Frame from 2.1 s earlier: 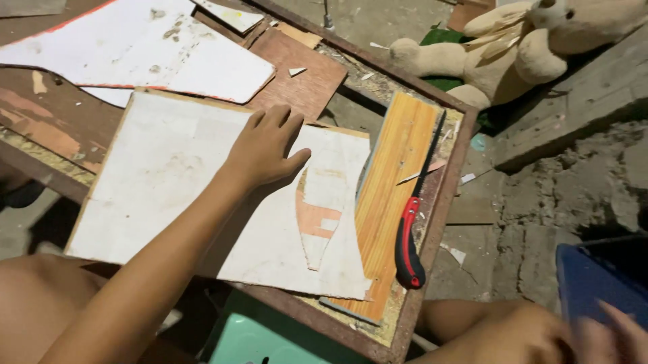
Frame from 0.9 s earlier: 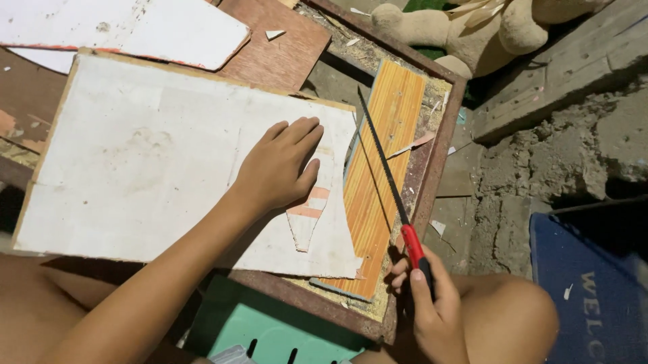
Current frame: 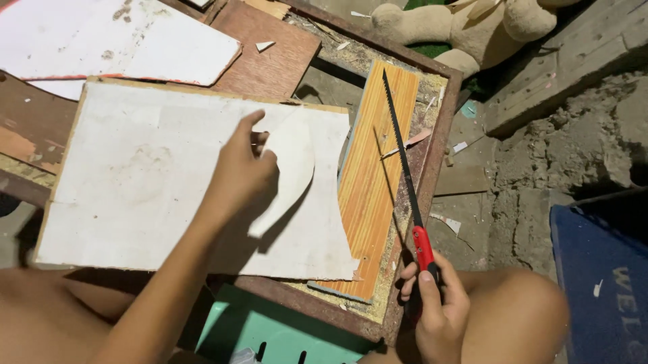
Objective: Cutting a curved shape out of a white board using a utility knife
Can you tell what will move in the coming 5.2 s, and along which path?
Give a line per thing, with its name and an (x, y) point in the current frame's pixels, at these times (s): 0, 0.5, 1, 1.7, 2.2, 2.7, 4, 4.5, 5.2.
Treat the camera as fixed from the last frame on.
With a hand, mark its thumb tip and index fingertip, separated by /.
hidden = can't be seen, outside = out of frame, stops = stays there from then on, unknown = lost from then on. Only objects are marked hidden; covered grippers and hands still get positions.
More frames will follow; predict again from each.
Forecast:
red and black handled saw knife: (418, 224) (415, 223) (413, 223) (399, 233) (398, 240) (398, 239) (364, 209) (365, 214) (354, 208)
small leaf-shaped white template: (289, 172) (291, 167) (293, 169) (297, 176) (306, 180) (304, 180) (305, 186) (306, 188) (311, 188)
left hand: (264, 153)/(264, 115) (303, 188)/(282, 149) (305, 186)/(283, 142) (309, 180)/(293, 132) (319, 187)/(309, 138) (318, 185)/(309, 138) (304, 175)/(308, 138) stops
right hand: (425, 272)/(422, 250) (423, 270)/(420, 248) (422, 271)/(419, 248) (406, 276)/(413, 237) (399, 274)/(409, 242) (399, 259)/(398, 233) (368, 226)/(356, 186) (375, 244)/(364, 206) (367, 247)/(354, 201)

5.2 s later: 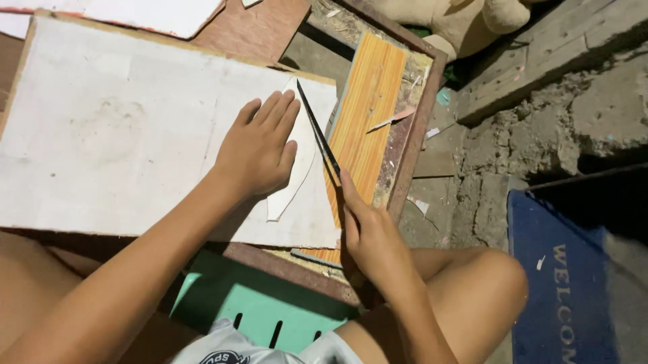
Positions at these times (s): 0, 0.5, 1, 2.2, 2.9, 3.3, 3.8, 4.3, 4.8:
red and black handled saw knife: (340, 177) (354, 217) (375, 208) (350, 186) (356, 188) (356, 207) (353, 228) (323, 252) (305, 267)
right hand: (352, 215)/(342, 169) (362, 260)/(357, 214) (378, 248)/(379, 205) (356, 219)/(351, 181) (365, 216)/(356, 179) (364, 242)/(356, 201) (360, 268)/(358, 227) (326, 299)/(330, 249) (298, 316)/(313, 263)

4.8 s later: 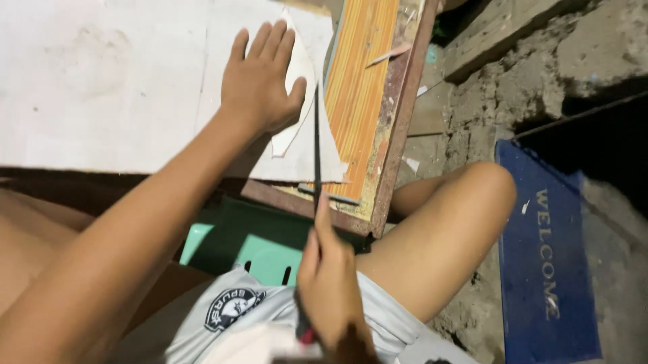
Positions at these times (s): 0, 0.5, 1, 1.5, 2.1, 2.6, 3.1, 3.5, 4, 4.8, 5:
red and black handled saw knife: (318, 194) (340, 197) (326, 206) (320, 196) (301, 253) (293, 216) (291, 214) (290, 213) (264, 252) (291, 252) (295, 235)
right hand: (315, 240)/(325, 191) (345, 230)/(345, 182) (326, 235)/(331, 188) (317, 241)/(328, 191) (287, 261)/(323, 218) (301, 208)/(281, 243) (295, 210)/(275, 248) (295, 207)/(273, 244) (270, 254)/(244, 297) (297, 249)/(278, 297) (301, 229)/(282, 271)

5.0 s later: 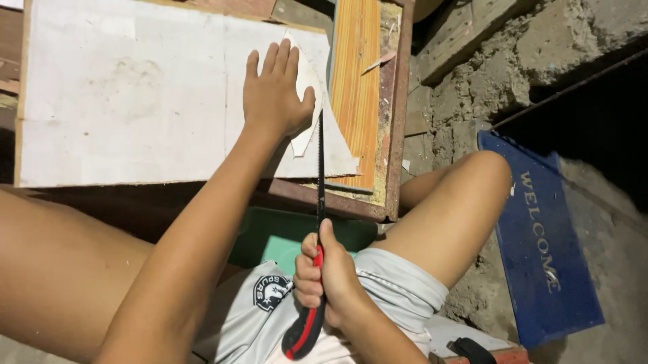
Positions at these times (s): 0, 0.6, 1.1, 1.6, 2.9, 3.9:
red and black handled saw knife: (321, 222) (306, 233) (299, 273) (305, 241) (293, 280) (407, 263)
left hand: (311, 88)/(294, 46) (311, 89)/(294, 47) (312, 88)/(295, 45) (313, 88)/(294, 45) (313, 87)/(296, 44) (295, 73)/(298, 44)
right hand: (325, 217)/(314, 256) (311, 226)/(295, 268) (305, 274)/(292, 323) (308, 240)/(298, 285) (302, 276)/(285, 331) (420, 243)/(396, 286)

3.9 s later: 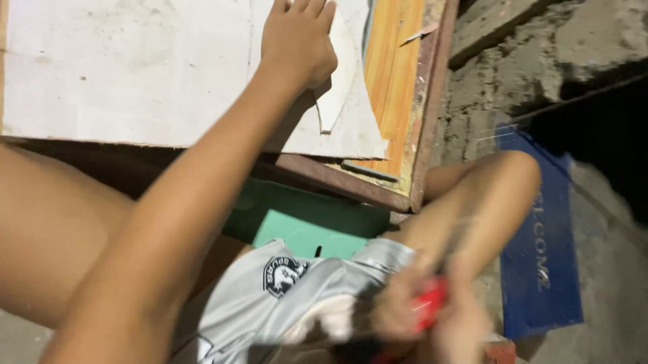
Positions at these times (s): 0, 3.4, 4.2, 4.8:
red and black handled saw knife: (441, 273) (571, 124) (569, 139) (466, 133)
small leaf-shaped white template: (337, 69) (360, 62) (360, 62) (373, 63)
large white board with brown edges: (182, 51) (252, 91) (286, 83) (286, 83)
left hand: (328, 37)/(334, 2) (95, 99)/(98, 140) (119, 51)/(94, 60) (373, 63)/(375, 36)
right hand: (459, 253)/(426, 296) (540, 143)/(529, 136) (530, 173)/(540, 151) unknown

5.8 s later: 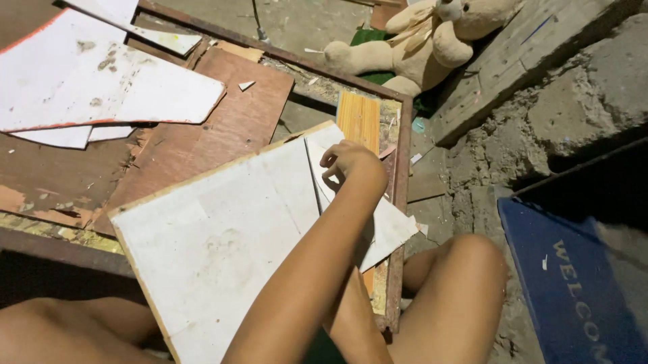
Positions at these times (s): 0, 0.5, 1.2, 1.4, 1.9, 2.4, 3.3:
red and black handled saw knife: (318, 200) (316, 202) (315, 214) (311, 211) (317, 215) (322, 209) (323, 215)
left hand: (353, 177)/(346, 162) (357, 186)/(350, 168) (350, 192)/(352, 184) (345, 195)/(354, 187) (339, 199)/(352, 190) (354, 197)/(357, 175) (355, 198)/(357, 179)
right hand: (315, 341)/(309, 339) (315, 317)/(316, 325) (324, 304)/(330, 314) (312, 295)/(311, 294) (337, 302)/(334, 302) (348, 292)/(336, 284) (354, 295)/(344, 290)

